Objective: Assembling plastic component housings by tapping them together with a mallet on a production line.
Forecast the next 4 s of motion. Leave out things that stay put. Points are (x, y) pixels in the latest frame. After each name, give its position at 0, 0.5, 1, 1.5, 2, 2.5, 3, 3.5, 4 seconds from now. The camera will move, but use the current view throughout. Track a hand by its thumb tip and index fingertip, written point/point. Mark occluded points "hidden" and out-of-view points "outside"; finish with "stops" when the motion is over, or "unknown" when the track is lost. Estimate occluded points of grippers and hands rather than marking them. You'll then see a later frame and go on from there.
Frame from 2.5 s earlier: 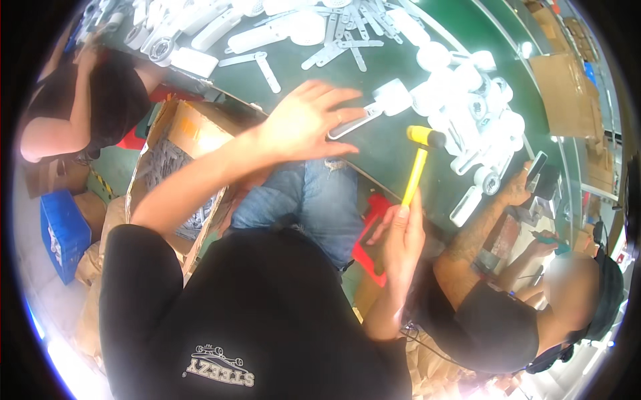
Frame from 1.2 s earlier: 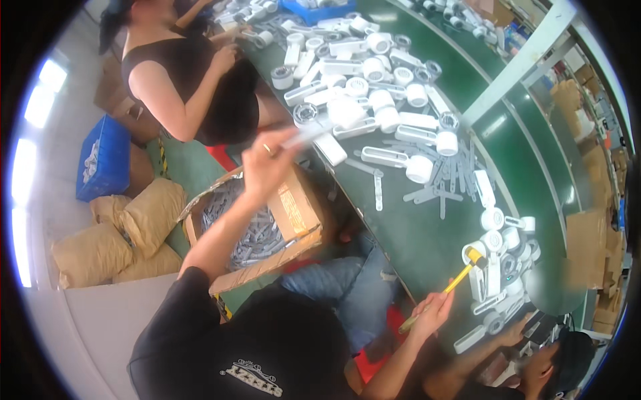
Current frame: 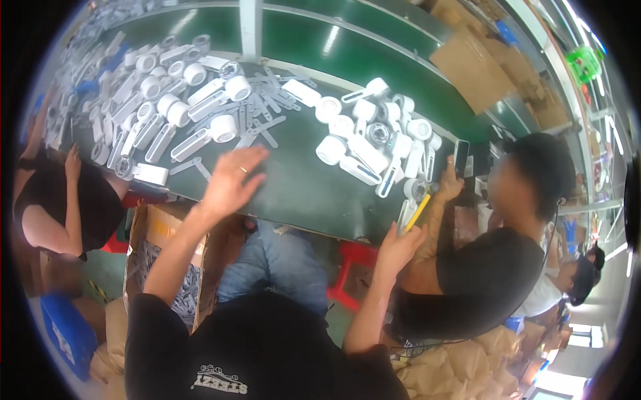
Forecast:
yellow mallet: (417, 214) (392, 221) (352, 187) (359, 191) (365, 205) (366, 196) (377, 198) (350, 179) (325, 180)
white handheld fan housing: (411, 203) (361, 198) (285, 192) (285, 192) (285, 192) (285, 192) (285, 192) (286, 191) (297, 195)
gray plastic cover strip: (203, 170) (203, 170) (203, 170) (203, 170) (210, 166) (326, 199) (344, 196) (313, 190) (304, 197)
gray plastic cover strip: (184, 167) (184, 167) (184, 167) (191, 165) (195, 165) (199, 165) hidden hidden hidden
left hand: (258, 178)/(264, 152) (320, 209)/(311, 167) (220, 187)/(211, 157) (185, 174)/(186, 164) (204, 171)/(210, 169) (238, 189)/(245, 175) (154, 137)/(154, 129) (265, 194)/(265, 170) (290, 201)/(291, 191)
right hand: (396, 225)/(410, 223) (367, 232)/(386, 217) (332, 208)/(340, 190) (341, 206)/(342, 193) (340, 217)/(338, 208) (342, 211)/(337, 209) (354, 210)/(352, 202) (328, 197)/(326, 190) (318, 199)/(316, 193)

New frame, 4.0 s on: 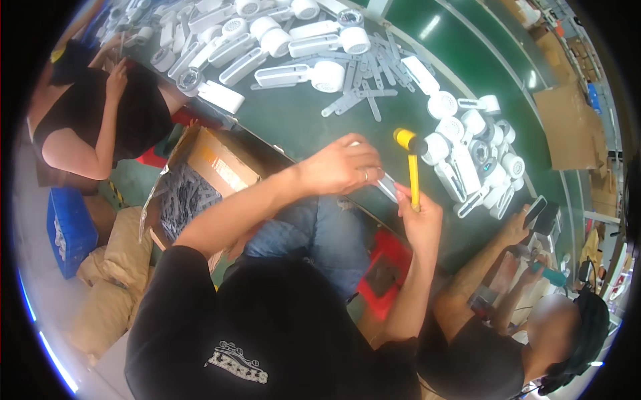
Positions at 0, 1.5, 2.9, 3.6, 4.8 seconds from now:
yellow mallet: (414, 175) (424, 232) (396, 195) (373, 186) (460, 248)
white handheld fan housing: (376, 176) (378, 172) (384, 157) (381, 154) hidden
gray plastic cover strip: (388, 185) (395, 187) (365, 158) (352, 152) hidden
left hand: (373, 183)/(379, 174) (374, 180)/(393, 178) (350, 165)/(360, 157) (344, 159)/(351, 125) (434, 169)/(452, 156)
right hand: (399, 192)/(398, 183) (411, 254)/(419, 236) (382, 232)/(396, 209) (368, 226)/(380, 202) (433, 244)/(437, 235)

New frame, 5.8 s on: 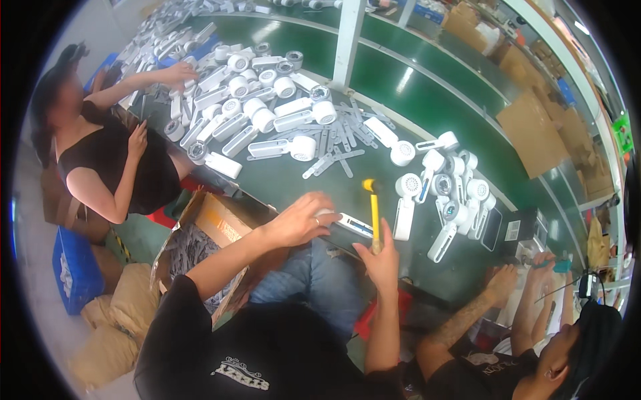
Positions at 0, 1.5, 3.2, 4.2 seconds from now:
yellow mallet: (376, 215) (402, 226) (405, 240) (403, 231)
left hand: (325, 234)/(337, 215) (329, 175)/(318, 164) (164, 89)/(160, 65) (355, 213)/(361, 210)
right hand: (356, 246)/(381, 224) (376, 244)/(389, 228) (382, 250)/(388, 241) (380, 245)/(391, 230)

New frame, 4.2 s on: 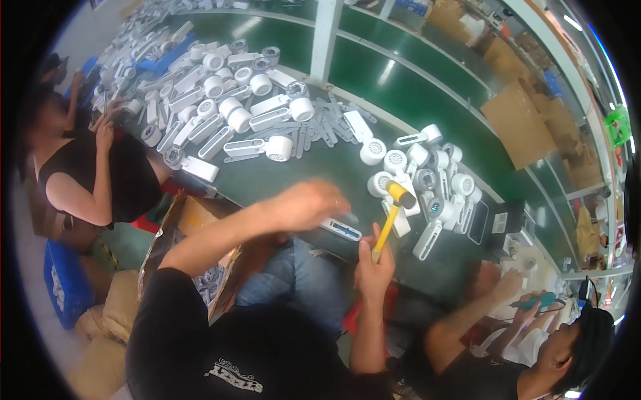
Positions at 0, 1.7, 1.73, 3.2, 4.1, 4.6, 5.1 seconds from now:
yellow mallet: (387, 228) (379, 212) (379, 213) (377, 250) (397, 254) (367, 238) (355, 231)
white handheld fan housing: (330, 224) (335, 220) (336, 221) (332, 216) (331, 215) (333, 204) (331, 205)
gray plastic cover strip: (346, 215) (346, 225) (347, 226) (346, 224) (339, 240) (321, 207) (319, 208)
left hand: (335, 213)/(342, 209) (327, 224)/(332, 216) (327, 224)/(331, 216) (332, 222)/(345, 219) (336, 231)/(339, 227) (309, 219)/(317, 208) (306, 219)/(314, 209)
right hand: (364, 243)/(374, 227) (354, 231)/(359, 222) (352, 232)/(359, 222) (369, 280)/(374, 262) (379, 283)/(389, 266) (359, 278)/(370, 257) (347, 269)/(360, 247)

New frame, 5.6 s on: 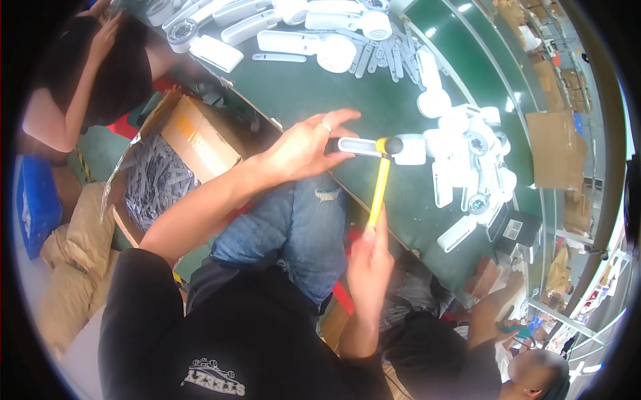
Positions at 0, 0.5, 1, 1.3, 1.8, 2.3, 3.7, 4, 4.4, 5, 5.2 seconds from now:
yellow mallet: (381, 186) (440, 181) (438, 179) (446, 211) (439, 200) (437, 194) (443, 182) (447, 162) (444, 197) (418, 164) (424, 162)
white handheld fan housing: (385, 148) (326, 114) outside hidden hidden hidden hidden hidden hidden hidden hidden
white handheld fan housing: (432, 88) (432, 88) (432, 88) (432, 88) (434, 108) (370, 150) (378, 168) stops
gray plastic cover strip: (360, 147) (304, 118) hidden hidden hidden hidden hidden hidden hidden hidden hidden
gray plastic cover strip: hidden hidden hidden hidden hidden hidden (412, 98) (392, 148) (387, 188) (385, 178) (384, 178)
left hand: (345, 157)/(357, 120) (285, 132)/(291, 115) outside outside (402, 132)/(438, 106) (343, 179)/(362, 141) (407, 97)/(420, 81) (391, 151)/(387, 130) (359, 170)/(382, 151) (366, 172)/(376, 162) (368, 170)/(374, 162)
right hand: (366, 235)/(383, 209) (420, 212)/(430, 192) (416, 206)/(426, 187) (414, 215)/(430, 200) (401, 207)/(409, 196) (402, 202)/(409, 190) (407, 197)/(412, 185) (399, 176)/(398, 169) (402, 210)/(403, 200) (397, 191)/(394, 183) (397, 189)/(399, 177)

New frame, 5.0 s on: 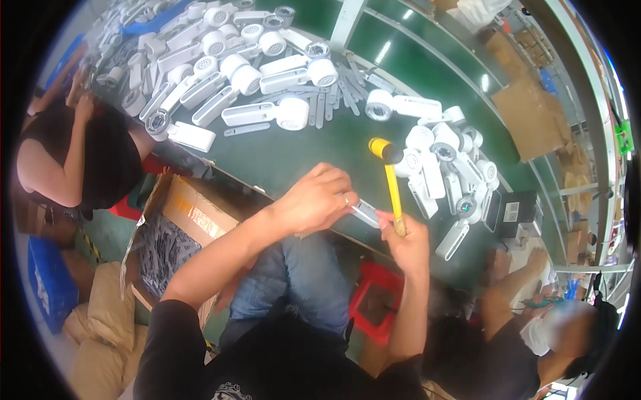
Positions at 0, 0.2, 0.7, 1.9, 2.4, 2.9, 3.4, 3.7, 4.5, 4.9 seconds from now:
yellow mallet: (394, 190) (399, 186) (409, 198) (392, 243) (427, 211) (420, 198) (429, 225) (465, 264) (390, 192) (397, 196)
white handheld fan housing: (353, 205) (353, 205) (360, 209) (361, 203) (289, 130) (161, 24) hidden hidden hidden hidden
white handheld fan housing: (460, 226) (460, 226) (460, 226) (460, 226) (460, 226) (460, 226) (460, 226) (456, 248) (353, 203) (345, 199)
left hand: (348, 212)/(354, 201) (350, 210)/(352, 202) (353, 216)/(366, 212) (359, 206)/(378, 180) (291, 135)/(282, 110) (158, 17)/(161, 19) (176, 19)/(172, 12) (337, 138)/(357, 122) (334, 214)/(341, 197) (329, 132)/(322, 117)
right hand: (382, 220)/(377, 214) (381, 218)/(381, 206) (389, 224)/(390, 212) (389, 278)/(386, 259) (414, 239)/(419, 222) (401, 227)/(408, 210) (396, 237)/(407, 222) (428, 264)/(446, 273) (371, 224)/(382, 221) (371, 231)/(388, 206)

